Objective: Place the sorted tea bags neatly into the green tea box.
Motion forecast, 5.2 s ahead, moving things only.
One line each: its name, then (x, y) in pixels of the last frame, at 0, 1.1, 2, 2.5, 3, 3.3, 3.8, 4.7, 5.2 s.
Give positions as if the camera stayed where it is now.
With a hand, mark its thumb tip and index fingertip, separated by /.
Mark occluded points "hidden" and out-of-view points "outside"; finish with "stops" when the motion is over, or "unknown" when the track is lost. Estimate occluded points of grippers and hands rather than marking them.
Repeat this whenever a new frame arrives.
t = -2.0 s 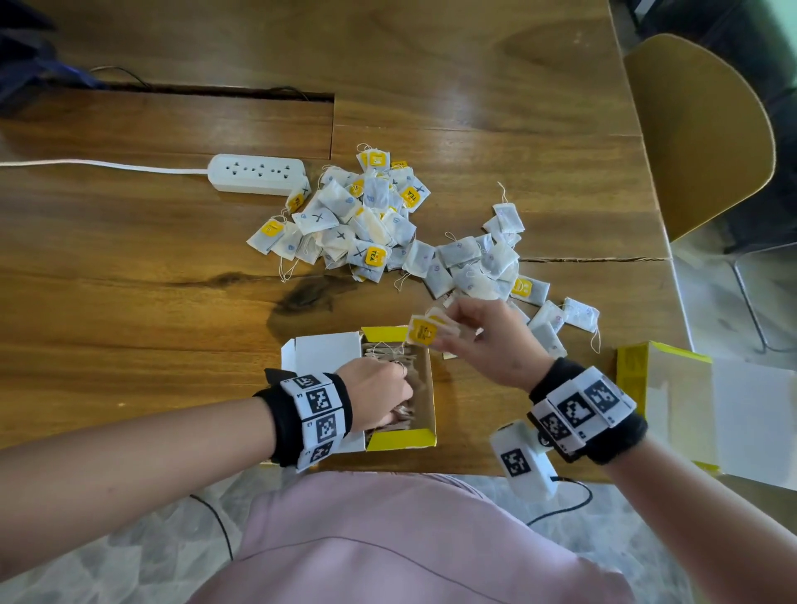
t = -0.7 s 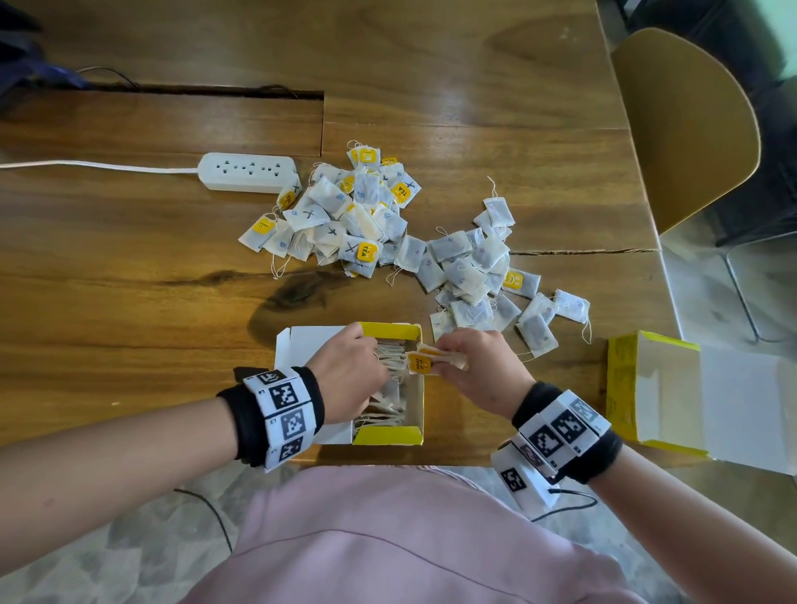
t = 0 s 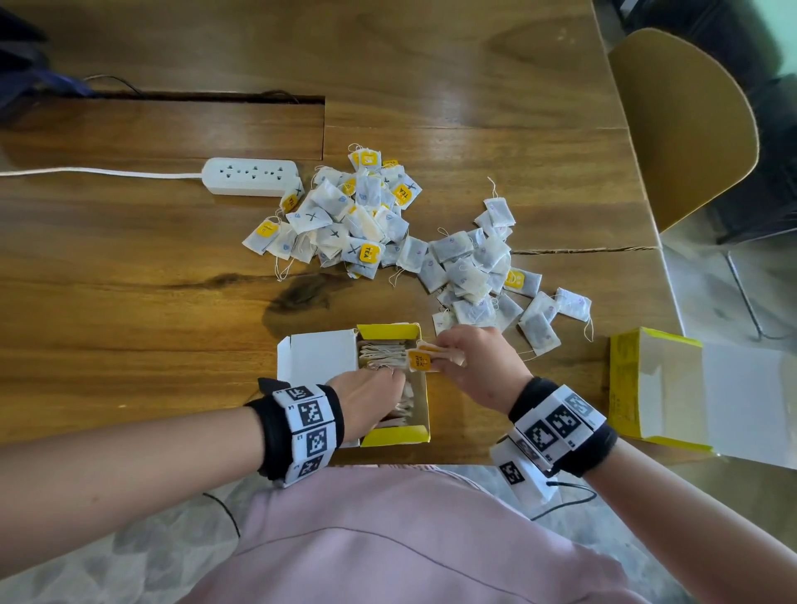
yellow tea box with white lid: (386, 387) (385, 395) (391, 396) (397, 400) (390, 404) (389, 404) (388, 395) (387, 387) (391, 383)
small stack of tea bags: (428, 357) (411, 371) (416, 366) (412, 362) (398, 392) (390, 409) (385, 409) (389, 378) hidden
left hand: (373, 394)/(394, 378) (423, 400)/(388, 410) (392, 404)/(391, 404) (399, 417)/(396, 392) (366, 405)/(361, 395) (376, 370)/(375, 367) (382, 371)/(375, 349) (383, 383)/(386, 349) (385, 366)/(385, 374)
right hand: (433, 360)/(430, 353) (419, 380)/(414, 376) (420, 361)/(413, 357) (418, 365)/(416, 362) (423, 432)/(415, 423) (423, 428)/(415, 419) (408, 412)/(407, 412) (401, 379)/(405, 379) (422, 393)/(424, 374)

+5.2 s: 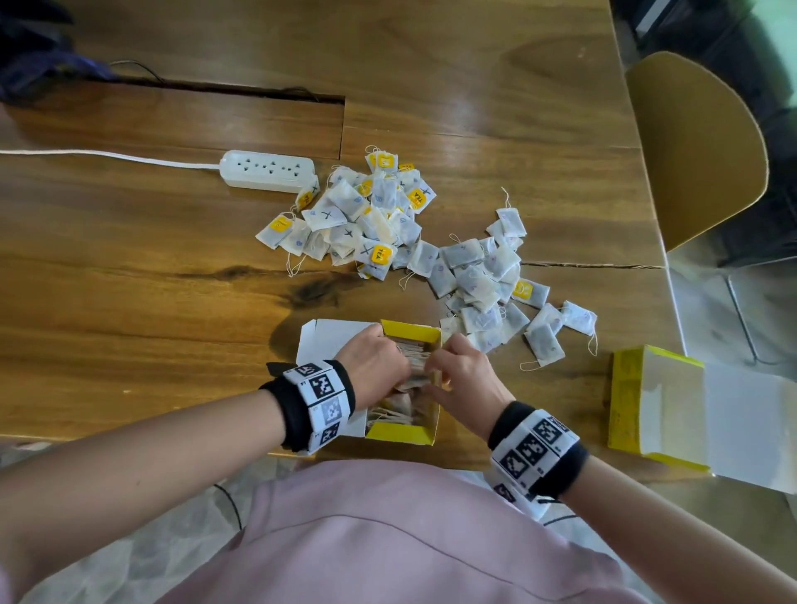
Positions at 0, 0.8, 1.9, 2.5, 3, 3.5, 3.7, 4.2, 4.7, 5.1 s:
yellow tea box with white lid: (397, 385) (402, 376) (400, 376) (402, 369) stops
bunch of yellow-tagged tea bags: hidden hidden hidden hidden (475, 280) (505, 292) (526, 292) (505, 297) (499, 305) (477, 290)
left hand: (392, 368)/(391, 375) (414, 394)/(412, 393) (420, 387)/(408, 377) (423, 390)/(430, 364) (375, 332)/(382, 319) (378, 323)/(386, 317) (391, 311)/(400, 301) (479, 287)/(468, 255) (486, 306)/(486, 277) (468, 287)/(461, 274)
right hand: (427, 396)/(430, 378) (439, 373)/(440, 360) (437, 372)/(439, 357) (439, 363)/(445, 356) (453, 305)/(473, 259) (502, 262)/(498, 259) (524, 256)/(493, 268) (520, 257)/(465, 281) (509, 251)/(452, 281) (513, 287)/(495, 288)

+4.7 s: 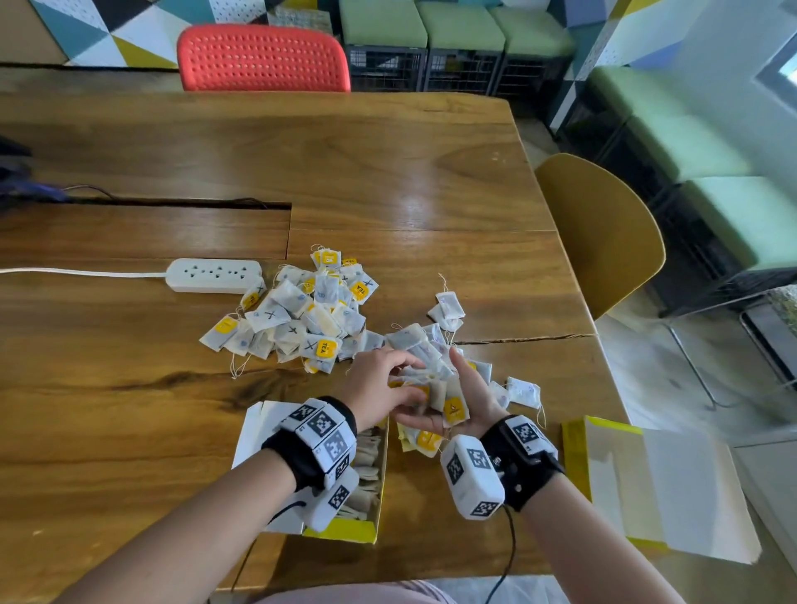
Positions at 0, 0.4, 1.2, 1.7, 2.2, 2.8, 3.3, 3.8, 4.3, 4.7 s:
bunch of yellow-tagged tea bags: (438, 392) (418, 377) (410, 369) (410, 356) (391, 366) (366, 350) (355, 346) (353, 356) (353, 350) (362, 359)
left hand: (426, 395)/(424, 365) (408, 377)/(401, 363) (402, 381)/(406, 355) (420, 399)/(407, 326) (396, 317)/(403, 321) (375, 328)/(368, 308) (368, 338)/(360, 307) (364, 332)/(351, 324) (315, 310)/(350, 319) (362, 327)/(366, 312)
right hand: (443, 338)/(391, 372) (453, 371)/(436, 373) (403, 377)/(422, 339) (425, 356)/(418, 354) (390, 368)/(376, 377) (372, 382)/(380, 364) (388, 353)/(390, 352) (375, 376)/(386, 373) (377, 353)/(382, 349) (364, 372)/(357, 382)

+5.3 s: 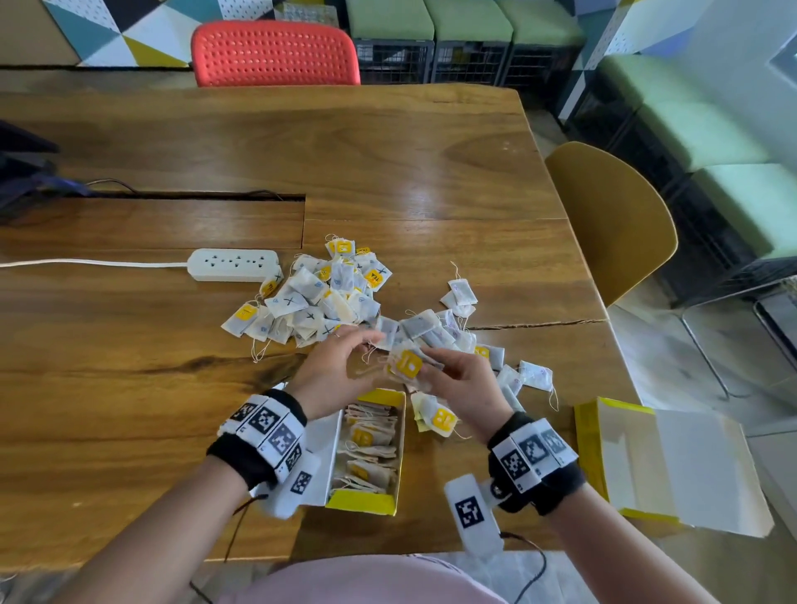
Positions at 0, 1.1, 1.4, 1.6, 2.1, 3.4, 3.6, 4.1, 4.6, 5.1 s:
bunch of yellow-tagged tea bags: (407, 364) (367, 402) (370, 395) stops
bunch of white tea bags: hidden hidden hidden hidden (439, 336) (463, 335) (444, 338) (442, 323) (424, 327) (380, 344)
left hand: (390, 372)/(386, 335) (363, 387)/(372, 379) (368, 397)/(368, 375) (361, 417)/(367, 386) (336, 389)/(342, 373) (386, 354)/(392, 343) (410, 333)/(401, 325) (377, 349)/(394, 345) (371, 314)/(384, 325) (354, 302)/(398, 314)
right hand: (419, 367)/(416, 352) (382, 415)/(371, 398) (380, 428)/(381, 402) (384, 422)/(390, 395) (430, 339)/(435, 316) (468, 325)/(454, 321) (442, 335)/(444, 318) (442, 326)/(442, 321) (428, 329)/(440, 324) (407, 338)/(399, 317)

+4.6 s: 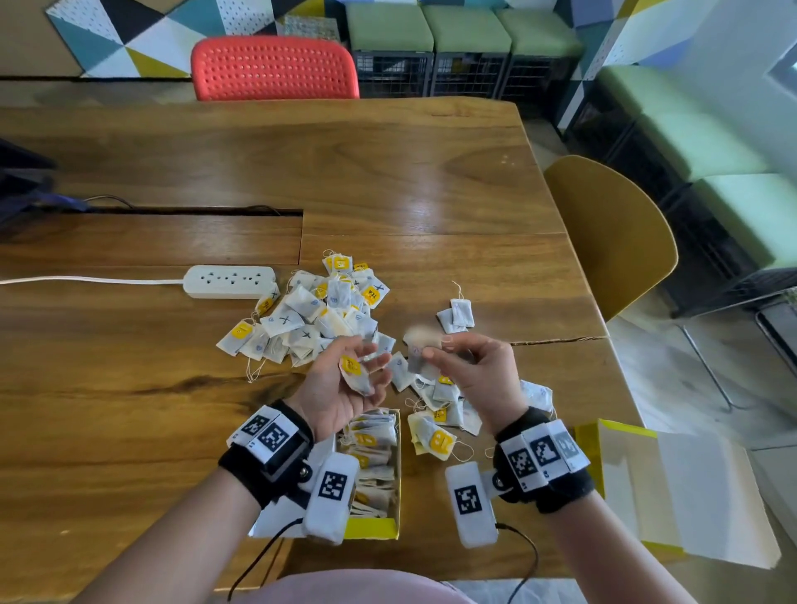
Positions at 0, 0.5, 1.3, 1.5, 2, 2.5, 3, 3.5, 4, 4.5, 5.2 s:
bunch of white tea bags: (421, 351) (375, 368) (377, 372) (382, 371) (371, 389) (371, 458) (367, 452) (368, 452) (375, 457) (375, 457) hidden
left hand: (367, 338)/(380, 348) (350, 325)/(394, 337) (367, 343)/(393, 339) (375, 337)/(405, 326) (389, 379)/(400, 367) (355, 473)/(367, 455) (363, 460)/(370, 440) (357, 484)/(368, 449) (361, 476)/(370, 464) (353, 448)/(366, 438) (374, 449)/(374, 413)
right hand: (424, 353)/(437, 348) (403, 362)/(395, 341) (403, 353)/(405, 351) (389, 359)/(382, 372) (381, 402)/(396, 394) (379, 467)/(385, 450) (373, 457)/(379, 455) (378, 456)/(378, 454) (436, 416)/(440, 421) (437, 419)/(439, 419) (380, 433)/(377, 431)

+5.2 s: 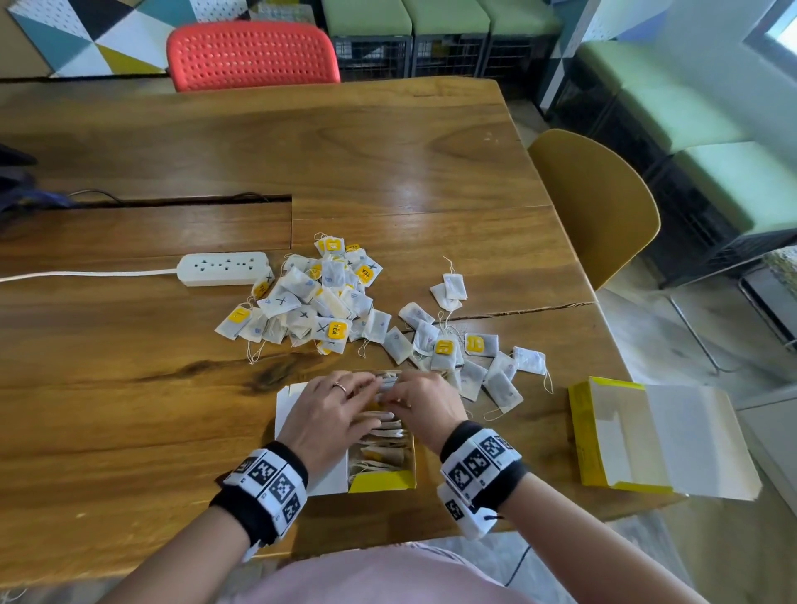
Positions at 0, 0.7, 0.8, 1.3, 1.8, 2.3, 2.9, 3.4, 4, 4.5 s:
handful of yellow-tagged tea bags: hidden hidden hidden (449, 348) (448, 348) (448, 355) (414, 379) (424, 377) (456, 345) (463, 334)
single yellow-tagged tea bag: hidden hidden hidden hidden hidden hidden hidden hidden (390, 365) (380, 380)
left hand: (377, 416)/(375, 384) (385, 426)/(401, 397) (388, 425)/(402, 398) (307, 400)/(312, 385) (292, 420)/(298, 392) (343, 381)/(351, 365) (367, 335)/(383, 369) (389, 327)/(397, 352) (393, 360)/(399, 334) (397, 359)/(405, 368)
right hand: (382, 401)/(378, 400) (404, 411)/(408, 384) (412, 409)/(416, 384) (442, 341)/(456, 328) (440, 363)/(450, 350) (418, 365)/(425, 369) (398, 385)/(379, 376) (406, 381)/(389, 372) (425, 354)/(427, 339) (443, 335)/(441, 335)

